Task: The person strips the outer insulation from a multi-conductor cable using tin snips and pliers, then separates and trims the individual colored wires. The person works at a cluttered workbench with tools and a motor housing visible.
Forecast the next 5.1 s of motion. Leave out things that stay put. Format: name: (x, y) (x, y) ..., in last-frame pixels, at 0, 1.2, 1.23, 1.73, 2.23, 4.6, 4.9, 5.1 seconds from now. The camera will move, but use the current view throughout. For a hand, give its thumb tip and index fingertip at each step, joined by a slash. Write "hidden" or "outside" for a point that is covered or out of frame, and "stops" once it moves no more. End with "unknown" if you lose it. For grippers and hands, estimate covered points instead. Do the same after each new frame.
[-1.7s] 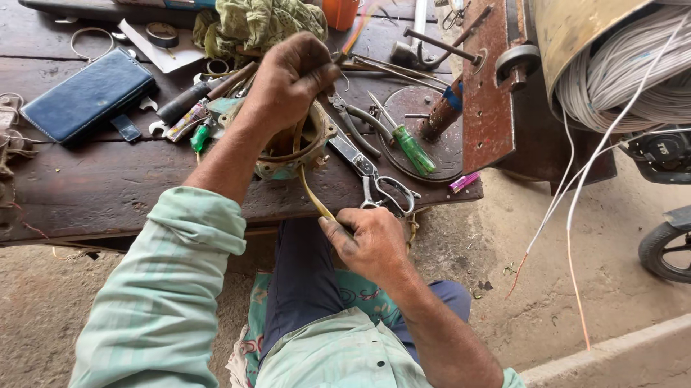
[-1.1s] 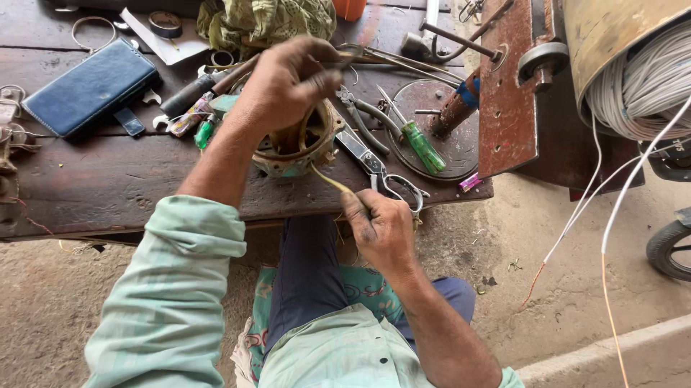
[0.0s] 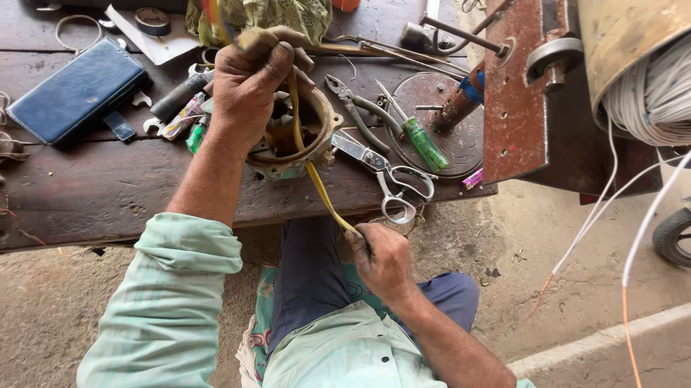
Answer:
yellow multi-conductor cable with colored wire ends: (310, 169) (311, 179) (310, 173) (298, 162) (304, 176) (368, 299) (327, 250) (296, 216)
left hand: (288, 51)/(300, 42) (291, 62)/(303, 57) (295, 63)/(307, 57) (296, 50)/(305, 56) (205, 69)/(227, 98) (186, 61)/(193, 85) (186, 86)/(189, 108) (183, 97)/(184, 117)
right hand: (347, 234)/(356, 230) (318, 197)/(338, 218) (317, 193)/(338, 214) (305, 175)/(321, 185) (399, 230)/(408, 223) (388, 275)/(397, 276) (392, 265)/(397, 258) (387, 272)/(391, 249)

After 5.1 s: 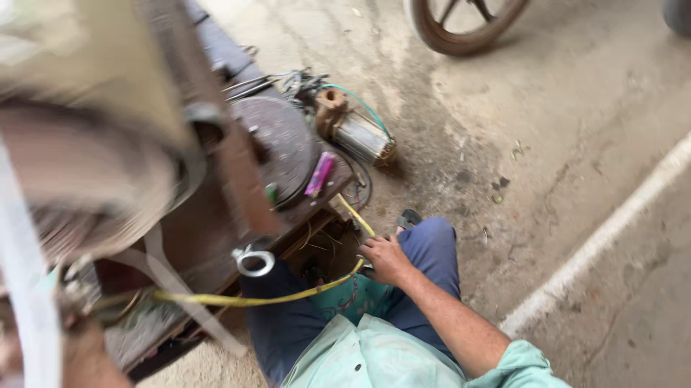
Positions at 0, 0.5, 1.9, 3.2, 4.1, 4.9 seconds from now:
yellow multi-conductor cable with colored wire ends: (221, 301) (181, 289) (167, 303) (108, 223) outside (76, 120)
round metal motor housing: (91, 288) (91, 288) (134, 252) (108, 264) (46, 202) (89, 219)
left hand: (29, 299)/(43, 312) outside/(11, 228) (133, 280)/(134, 266) (154, 275)/(158, 246) (147, 184)/(156, 158) (206, 179)/(190, 166)
right hand: (364, 273)/(355, 251) (310, 290)/(323, 277) (255, 325)/(247, 305) (183, 234)/(178, 227) (89, 106)/(77, 121) (143, 112)/(119, 119)

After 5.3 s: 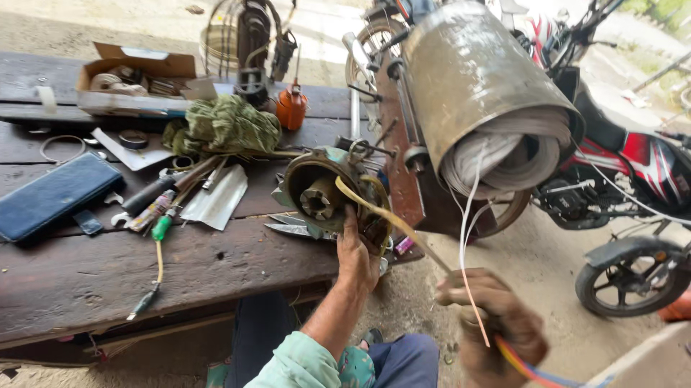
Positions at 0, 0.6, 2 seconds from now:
yellow multi-conductor cable with colored wire ends: (389, 216) (395, 195) (434, 259)
left hand: (348, 212)/(358, 201) (350, 265)/(345, 233) (413, 314)/(435, 282)
right hand: (463, 310)/(458, 296) (524, 313)/(497, 293) (467, 329)/(459, 303)

